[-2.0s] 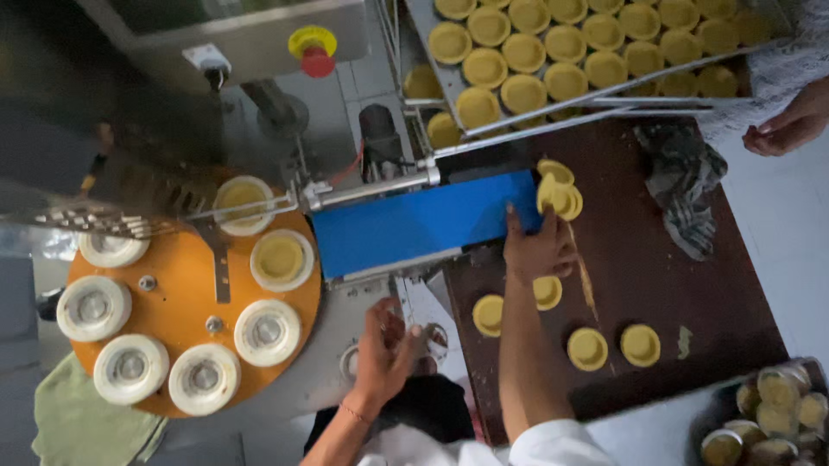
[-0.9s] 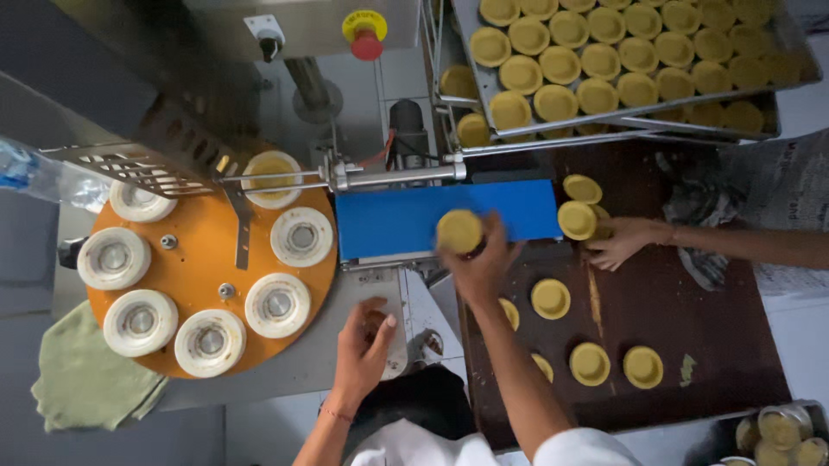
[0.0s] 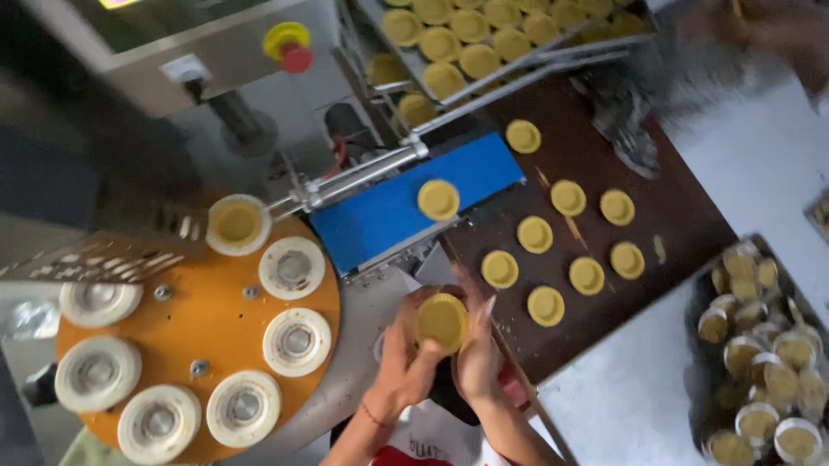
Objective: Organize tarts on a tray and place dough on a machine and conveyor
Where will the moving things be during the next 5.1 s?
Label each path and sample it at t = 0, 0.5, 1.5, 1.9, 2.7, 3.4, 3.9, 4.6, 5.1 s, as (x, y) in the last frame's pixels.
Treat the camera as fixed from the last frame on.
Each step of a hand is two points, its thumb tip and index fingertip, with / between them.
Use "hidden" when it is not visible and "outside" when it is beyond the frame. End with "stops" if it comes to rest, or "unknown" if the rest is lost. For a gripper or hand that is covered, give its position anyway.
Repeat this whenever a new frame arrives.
yellow tart shell: (440, 322) (509, 342) (591, 234) (596, 240) stops
yellow tart shell: (237, 223) (237, 223) (237, 223) (450, 191) (455, 330) (495, 359) (440, 350) (332, 362) (344, 362)
left hand: (436, 347)/(440, 300) (497, 340)/(505, 309) (472, 291)/(468, 293) (433, 297)/(428, 295) (472, 335)/(473, 310) (466, 340)/(509, 337) (406, 349)/(441, 323) (336, 369)/(313, 349) (284, 369)/(331, 350)
right hand: (495, 310)/(462, 276) (575, 347)/(543, 307) (576, 214)/(595, 198) (440, 216)/(473, 176) (505, 291)/(493, 260) (573, 312)/(521, 272) (494, 327)/(457, 288) (347, 340)/(325, 336) (375, 318)/(336, 338)

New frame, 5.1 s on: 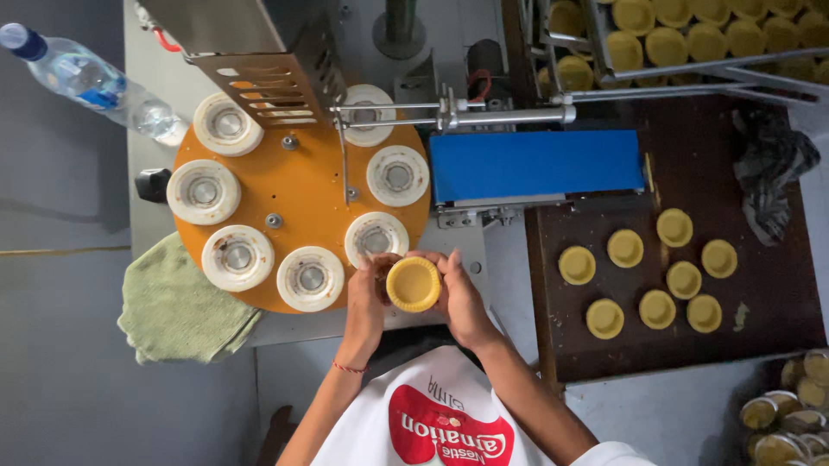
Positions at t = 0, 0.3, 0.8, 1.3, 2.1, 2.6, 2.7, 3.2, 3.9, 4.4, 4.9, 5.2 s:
yellow tart shell: (413, 283) (431, 278) (448, 281) (558, 319) (742, 321) (753, 320) stops
yellow tart shell: (674, 228) (674, 228) (674, 228) (674, 228) (680, 235) (678, 257) (673, 295) (634, 391) (677, 444) (652, 436) (558, 406) (419, 337)
stack of tart tins with dough: hidden hidden hidden hidden hidden (824, 376) (801, 386) (636, 430) outside outside (614, 441) (573, 402)
left hand: (362, 265)/(404, 269) (399, 287)/(413, 254) (449, 288)/(446, 255) (588, 303)/(599, 305) (694, 277)/(696, 224) (695, 285)/(715, 229) (696, 331)/(694, 277) (641, 425)/(657, 371) (656, 462)/(709, 443) (629, 445)/(675, 452) (553, 402)/(572, 397) (429, 347)/(429, 325)
right hand: (460, 257)/(411, 260) (474, 259)/(432, 250) (481, 265)/(452, 247) (626, 305)/(566, 264) (803, 327)/(771, 317) (796, 365)/outside (784, 372)/(814, 373) (603, 417)/(647, 421) outside outside outside/(617, 463) (554, 425)/(566, 379)

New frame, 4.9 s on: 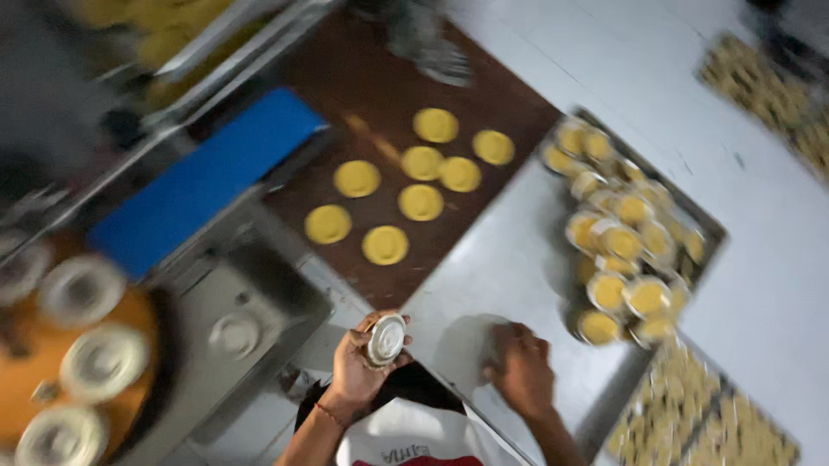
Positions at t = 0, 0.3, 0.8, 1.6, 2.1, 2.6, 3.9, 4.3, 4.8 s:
yellow tart shell: (383, 340) (208, 392) outside outside stops
stack of tart tins with dough: (449, 330) (371, 334) (177, 436) (83, 423) (99, 379) (148, 364) (117, 278) outside outside
left hand: (371, 343)/(395, 323) (227, 389)/(225, 369) outside outside (73, 435)/(28, 416) (145, 437)/(94, 394) (185, 298)/(122, 281) (307, 313)/(271, 271) (436, 356)/(433, 310)
right hand: (490, 380)/(496, 336) (377, 361)/(365, 316) (179, 456)/(168, 407) outside/(36, 417) (108, 398)/(53, 364) (167, 360)/(168, 338) (278, 277)/(285, 276) (315, 304)/(324, 286) (539, 348)/(566, 341)

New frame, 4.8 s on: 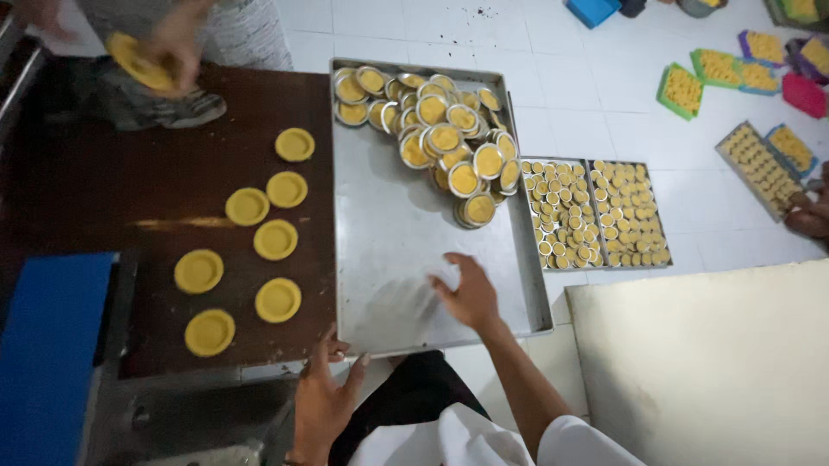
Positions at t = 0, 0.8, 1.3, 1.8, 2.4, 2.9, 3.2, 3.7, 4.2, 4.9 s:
yellow tart shell: outside outside outside outside outside outside outside outside (95, 442) outside
tart tin with dough: hidden hidden hidden (269, 437) outside outside stops
stack of tart tins with dough: hidden (454, 268) (395, 218) (376, 285) outside outside outside outside outside outside
left hand: (364, 367)/(334, 334) (400, 337)/(385, 315) (424, 339)/(416, 317) (289, 422)/(277, 422) outside outside outside outside outside outside
right hand: (434, 286)/(448, 264) (431, 328)/(423, 293) (385, 236)/(379, 204) (381, 271)/(363, 248) (250, 448)/(223, 460) outside outside (80, 403)/(30, 328) (123, 465)/(40, 414) outside

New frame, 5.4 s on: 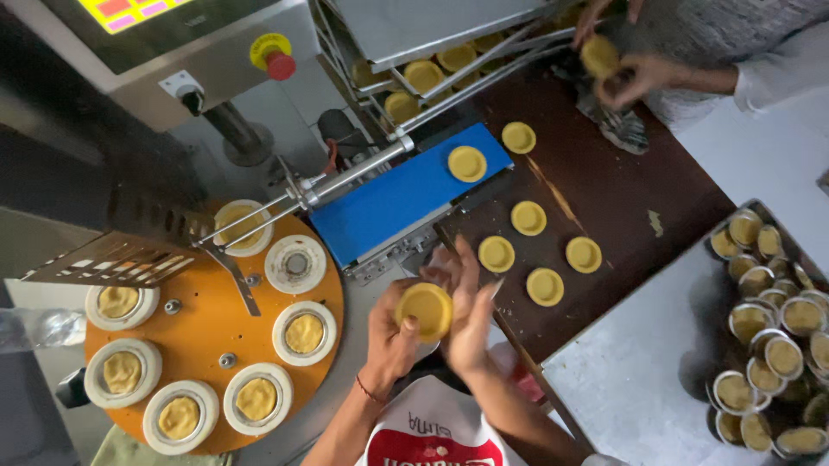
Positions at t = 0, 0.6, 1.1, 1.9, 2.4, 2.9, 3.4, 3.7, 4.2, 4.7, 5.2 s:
yellow tart shell: (424, 312) (433, 302) (435, 305) (536, 294) (561, 277) (585, 261) stops
tart tin with dough: (117, 294) (117, 294) (117, 294) (117, 294) (117, 294) (409, 202) (450, 306) (477, 305) (494, 319) (512, 323) (555, 251)
left hand: (411, 325)/(428, 305) (410, 311)/(415, 279) (358, 296)/(370, 268) (456, 289)/(463, 282) (445, 293)/(442, 292) (411, 290)/(408, 286) (459, 308)/(460, 285) (464, 273)/(474, 259) (496, 299)/(507, 292) (523, 322)/(519, 313) (546, 231)/(547, 244)
right hand: (495, 297)/(458, 249) (479, 291)/(443, 258) (489, 271)/(439, 258) (536, 283)/(536, 280) (555, 219)/(583, 194) (399, 224)/(424, 184) (471, 299)/(488, 247) (529, 277)/(496, 252) (556, 270)/(520, 244) (561, 308)/(542, 280) (568, 243)/(561, 253)

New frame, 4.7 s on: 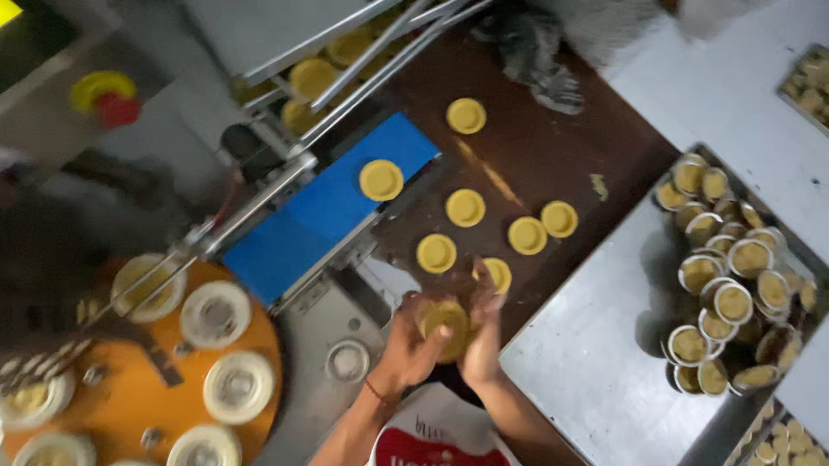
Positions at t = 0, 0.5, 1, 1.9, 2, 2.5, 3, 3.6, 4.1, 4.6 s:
tart tin with dough: (444, 329) (494, 230) (510, 199) stops
stack of tart tins with dough: hidden hidden hidden (605, 346) (601, 342) (595, 333) (545, 349) (512, 345) (530, 330) (444, 352)
stack of tart tins with dough: hidden hidden hidden (719, 379) (719, 379) (666, 381) (680, 369) (623, 329) (588, 289) (554, 324)
left hand: (447, 334)/(450, 316) (473, 217)/(480, 227) (507, 304)/(504, 306) (614, 363)/(613, 342) (606, 358)/(607, 335) (606, 357)/(615, 336) (546, 374)/(563, 354) (540, 357)/(529, 330) (547, 364)/(556, 343) (452, 373)/(447, 334)
right hand: (496, 299)/(478, 269) (502, 222)/(502, 229) (532, 317)/(532, 301) (604, 442)/(615, 402) (634, 434)/(655, 409) (644, 388)/(669, 378) (645, 385)/(659, 363) (650, 335)/(625, 305) (573, 313)/(577, 275) (572, 322)/(545, 294)

